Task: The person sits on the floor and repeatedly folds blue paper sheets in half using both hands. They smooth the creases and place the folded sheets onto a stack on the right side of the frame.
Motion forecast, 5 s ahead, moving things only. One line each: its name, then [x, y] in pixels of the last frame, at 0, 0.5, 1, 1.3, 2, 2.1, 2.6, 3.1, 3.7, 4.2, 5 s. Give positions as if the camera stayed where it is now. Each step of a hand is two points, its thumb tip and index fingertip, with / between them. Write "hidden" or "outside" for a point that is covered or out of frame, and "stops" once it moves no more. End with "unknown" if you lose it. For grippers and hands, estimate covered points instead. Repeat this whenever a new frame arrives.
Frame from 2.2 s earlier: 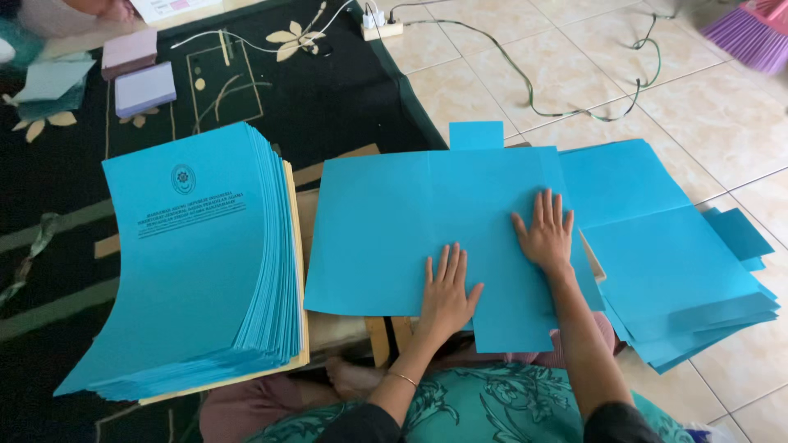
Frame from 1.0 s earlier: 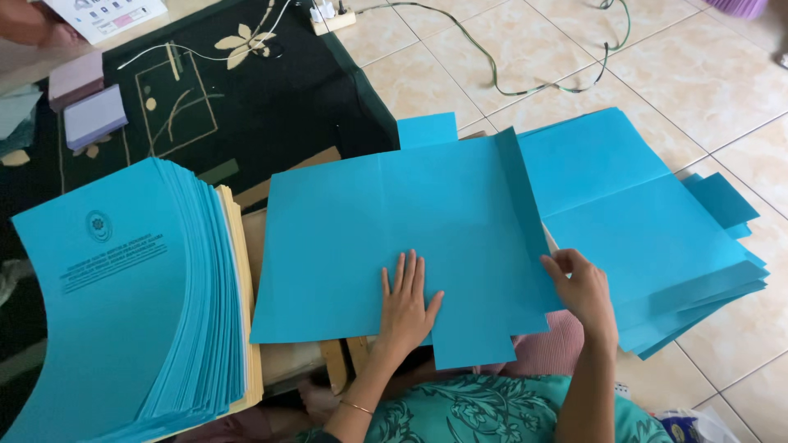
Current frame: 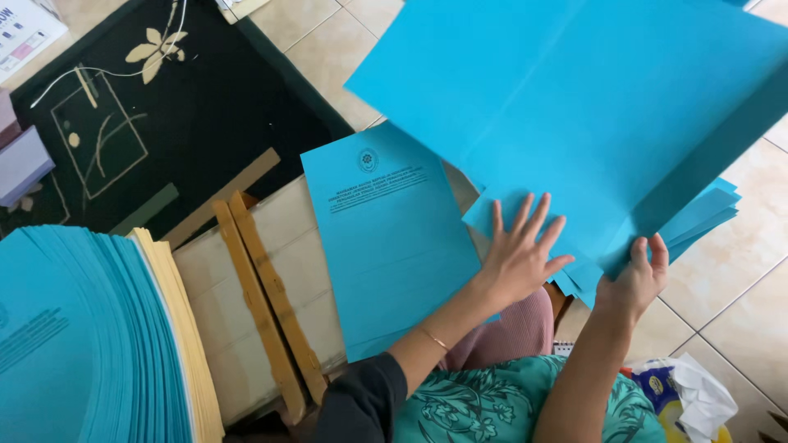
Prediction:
blue paper folder: [573, 111] [593, 169] [584, 171] stops
blue paper folder: [388, 234] [388, 234] [388, 234] [396, 231] [390, 229] [389, 231] [300, 270] [285, 278] [310, 257] [329, 245] [337, 248]
left hand: [573, 259]/[562, 218] [581, 277]/[582, 254] [500, 282]/[496, 244] [384, 277]/[348, 248] [364, 288]/[325, 261] [363, 290]/[323, 261] [251, 322]/[250, 247] [148, 346]/[125, 292] [289, 309]/[243, 274] [353, 224]/[329, 200] [335, 193]/[316, 172]
right hand: [642, 241]/[654, 235] [623, 260]/[639, 256] [582, 232]/[624, 216] [476, 233]/[480, 216] [437, 251]/[470, 229] [435, 249]/[467, 227] [337, 302]/[331, 249] [283, 354]/[273, 311] [350, 297]/[356, 261] [352, 295]/[354, 260] [349, 234]/[349, 200]

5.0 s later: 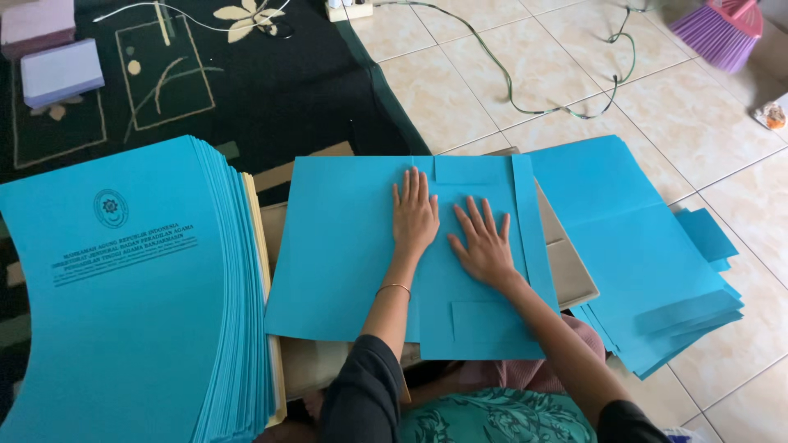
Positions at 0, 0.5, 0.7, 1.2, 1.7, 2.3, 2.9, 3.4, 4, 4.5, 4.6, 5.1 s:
left hand: [437, 198]/[424, 174] [432, 195]/[424, 173] [430, 199]/[422, 175] [429, 197]/[421, 173] [431, 196]/[422, 174] [431, 196]/[422, 174] [441, 225]/[427, 200] [451, 300]/[433, 265] stops
right hand: [447, 238]/[453, 208] [436, 210]/[447, 174] [434, 188]/[439, 155] [437, 169]/[447, 150] [482, 163]/[497, 149] [513, 222]/[541, 200] [512, 252]/[538, 226] [509, 256]/[538, 223] [517, 320]/[516, 252] [473, 363]/[475, 275] [460, 362]/[465, 281] [472, 308]/[477, 271]

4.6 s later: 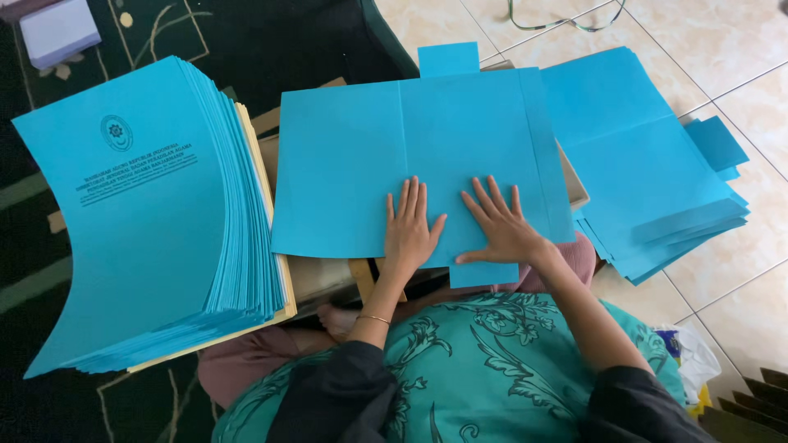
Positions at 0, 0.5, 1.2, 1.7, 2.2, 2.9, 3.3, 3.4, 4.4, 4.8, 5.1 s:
blue paper folder: [421, 166] [421, 169] [419, 173] [419, 176] [422, 172] [422, 175] [422, 172] [426, 165] [663, 112] [636, 146] [643, 147]
left hand: [445, 215]/[425, 184] [447, 217]/[425, 186] [446, 147]/[421, 120] [438, 110]/[414, 86] [457, 179]/[429, 151] [453, 215]/[432, 185] [454, 213]/[434, 184] [455, 211]/[434, 181] [636, 198]/[625, 164] [632, 230]/[607, 208] [643, 220]/[649, 192]
right hand: [456, 268]/[459, 194] [465, 218]/[471, 184] [482, 194]/[503, 162] [481, 194]/[501, 161] [491, 185]/[526, 162] [547, 162]/[571, 149] [558, 175]/[561, 168] [565, 171]/[563, 162] [680, 218]/[688, 226] [647, 239]/[658, 248] [656, 219]/[687, 241]

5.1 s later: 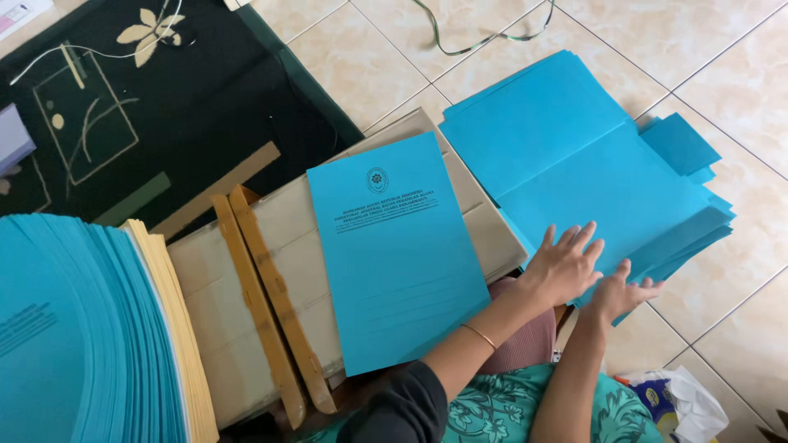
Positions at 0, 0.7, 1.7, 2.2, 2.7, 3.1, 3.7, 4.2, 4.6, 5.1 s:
blue paper folder: [398, 252] [399, 251] [405, 245] [406, 246] [320, 286] [309, 284] [348, 262] [354, 257] stops
left hand: [600, 275]/[601, 241] [365, 268]/[315, 246] [375, 274]/[340, 247] [374, 271]/[345, 244] [233, 313]/[197, 237] [145, 349]/[138, 295] [301, 305]/[253, 269] [364, 219]/[337, 194] [358, 192]/[334, 168] [357, 192]/[335, 169]
right hand: [623, 260]/[662, 281] [444, 264]/[472, 246] [461, 245]/[476, 235] [445, 251]/[465, 234] [304, 331]/[292, 274] [278, 357]/[281, 310] [389, 279]/[402, 243] [382, 285]/[394, 246] [384, 286]/[398, 244] [360, 232]/[372, 191]

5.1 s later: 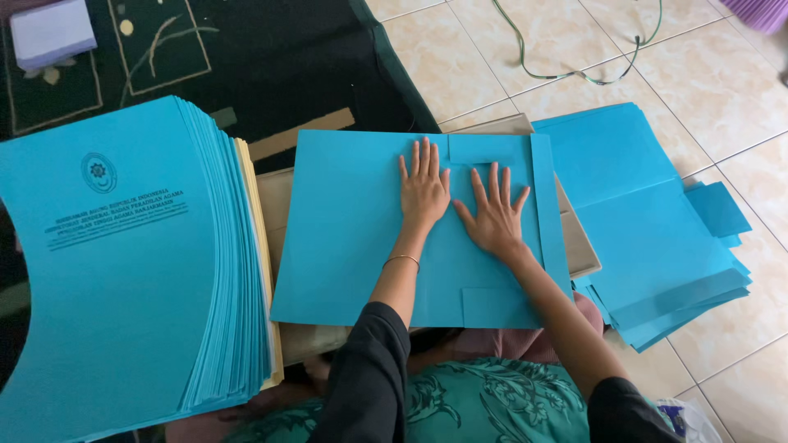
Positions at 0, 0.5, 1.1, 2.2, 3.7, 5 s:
blue paper folder: [425, 230] [423, 231] [424, 233] [437, 231] [444, 232] [442, 235]
left hand: [449, 170]/[436, 143] [449, 172]/[436, 145] [447, 170]/[435, 143] [447, 170]/[434, 145] [460, 289]/[446, 251] [457, 285]/[445, 249]
right hand: [453, 204]/[471, 171] [447, 154]/[464, 121] [456, 148]/[476, 123] [528, 215]/[560, 191] [525, 268]/[525, 223] [477, 335]/[490, 254]

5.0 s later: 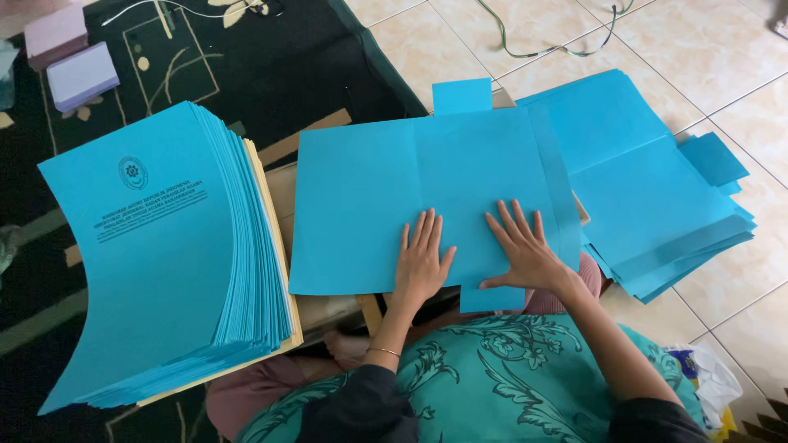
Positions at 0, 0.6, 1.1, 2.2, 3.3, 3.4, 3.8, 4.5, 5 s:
blue paper folder: [437, 203] [436, 202] [440, 194] [453, 189] [674, 145] [658, 157] [641, 161] [622, 195] [622, 195]
left hand: [456, 247]/[441, 216] [468, 257]/[443, 218] [462, 243]/[441, 211] [458, 191]/[438, 165] [632, 227]/[622, 202] [633, 242]/[620, 211] [631, 241]/[621, 237] [300, 209]/[279, 180] [76, 304]/[11, 308]
right hand: [480, 292]/[484, 216] [495, 238]/[504, 201] [513, 203]/[539, 174] [569, 197]/[570, 193] [702, 244]/[706, 238] [691, 246]/[696, 245] [676, 251]/[685, 252] [424, 233]/[417, 215] [261, 264]/[250, 238]

